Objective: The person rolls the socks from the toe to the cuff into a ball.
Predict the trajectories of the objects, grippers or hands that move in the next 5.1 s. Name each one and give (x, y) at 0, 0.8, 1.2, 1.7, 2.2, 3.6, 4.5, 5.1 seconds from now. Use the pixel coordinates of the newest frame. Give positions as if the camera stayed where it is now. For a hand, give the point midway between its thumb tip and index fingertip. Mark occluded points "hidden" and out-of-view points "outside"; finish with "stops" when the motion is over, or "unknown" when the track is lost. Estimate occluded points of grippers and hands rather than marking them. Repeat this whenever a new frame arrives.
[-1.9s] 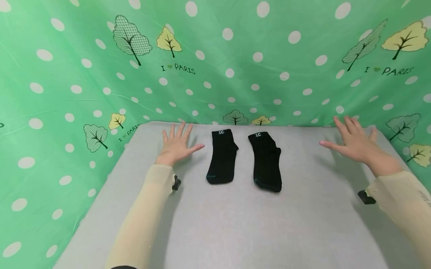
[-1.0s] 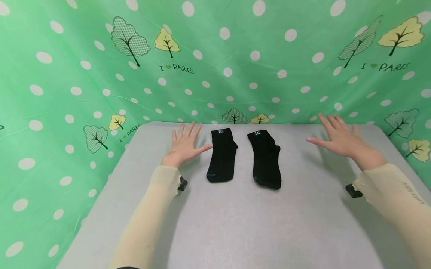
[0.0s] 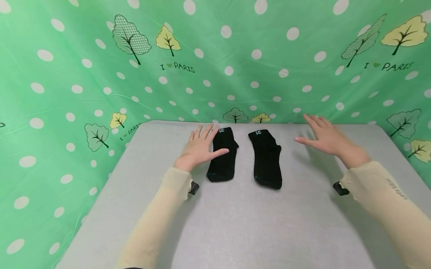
black ankle sock: (267, 158) (267, 158) (267, 158) (267, 158) (267, 158) (263, 157) (236, 149) (223, 149)
right hand: (300, 127) (284, 131) (276, 135) (270, 136) (268, 136) (267, 131) (240, 122) (227, 125)

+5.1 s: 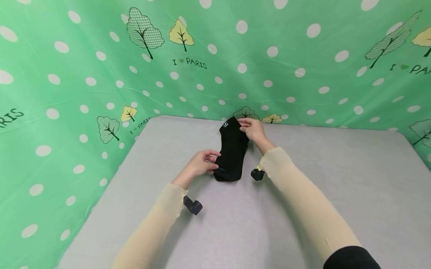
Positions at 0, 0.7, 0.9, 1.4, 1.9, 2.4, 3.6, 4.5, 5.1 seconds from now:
left hand: (217, 161) (216, 167) (216, 167) (222, 172) (220, 177) (219, 178) (226, 171) (224, 175) (226, 180)
right hand: (237, 124) (239, 131) (237, 137) (234, 169) (234, 179) (232, 179) (239, 172) (244, 174) (242, 177)

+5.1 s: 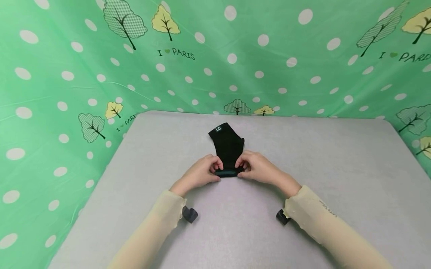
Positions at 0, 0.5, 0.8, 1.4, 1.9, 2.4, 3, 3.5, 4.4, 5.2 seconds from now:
left hand: (218, 176) (217, 172) (217, 169) (215, 168) (214, 166) (214, 166) (217, 169) (216, 164) (216, 159) (216, 156)
right hand: (235, 172) (235, 171) (236, 170) (236, 170) (237, 165) (238, 166) (237, 169) (236, 165) (237, 162) (237, 157)

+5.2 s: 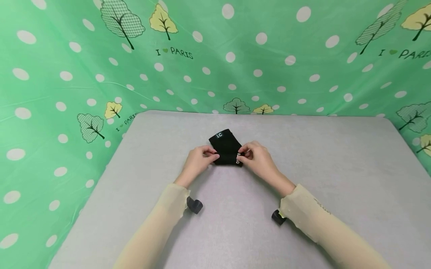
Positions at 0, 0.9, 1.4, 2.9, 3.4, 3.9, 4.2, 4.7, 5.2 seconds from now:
left hand: (215, 156) (217, 155) (218, 155) (219, 155) (219, 155) (221, 151) (219, 151) (223, 152) (222, 148)

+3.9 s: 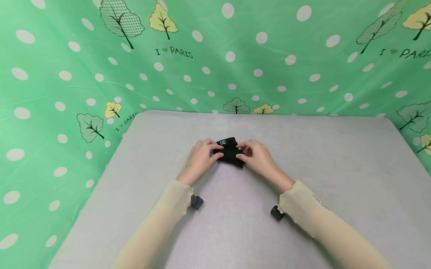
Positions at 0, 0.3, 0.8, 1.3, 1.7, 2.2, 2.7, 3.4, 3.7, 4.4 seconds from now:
black ankle sock: (229, 152) (229, 152) (231, 151) (230, 151) (232, 149) (233, 149) (234, 148) (236, 145) (236, 143) (232, 142)
black ankle sock: (229, 153) (229, 152) (231, 152) (230, 151) (232, 149) (233, 149) (234, 148) (236, 145) (236, 143) (232, 142)
left hand: (221, 151) (219, 151) (223, 152) (222, 148) (223, 146) (224, 148) (225, 143) (226, 144) (226, 141) (228, 138)
right hand: (234, 152) (233, 155) (235, 151) (235, 150) (234, 153) (235, 150) (235, 149) (238, 146) (237, 141) (235, 140)

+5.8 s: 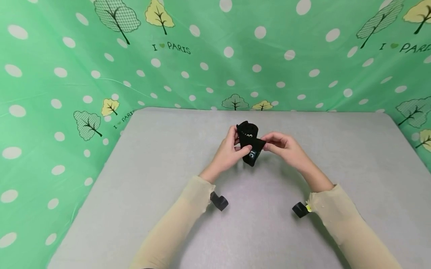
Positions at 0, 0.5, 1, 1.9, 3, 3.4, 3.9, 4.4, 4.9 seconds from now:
black ankle sock: (250, 143) (249, 144) (251, 145) (253, 146) (258, 154) (258, 153) (256, 153) (247, 145) (244, 138)
black ankle sock: (250, 143) (249, 144) (251, 145) (253, 146) (258, 154) (258, 153) (256, 153) (247, 145) (243, 137)
left hand: (246, 138) (246, 138) (247, 138) (251, 140) (258, 149) (260, 149) (258, 150) (247, 141) (239, 132)
right hand: (261, 144) (261, 143) (257, 140) (261, 139) (261, 141) (262, 139) (261, 139) (261, 154) (266, 150)

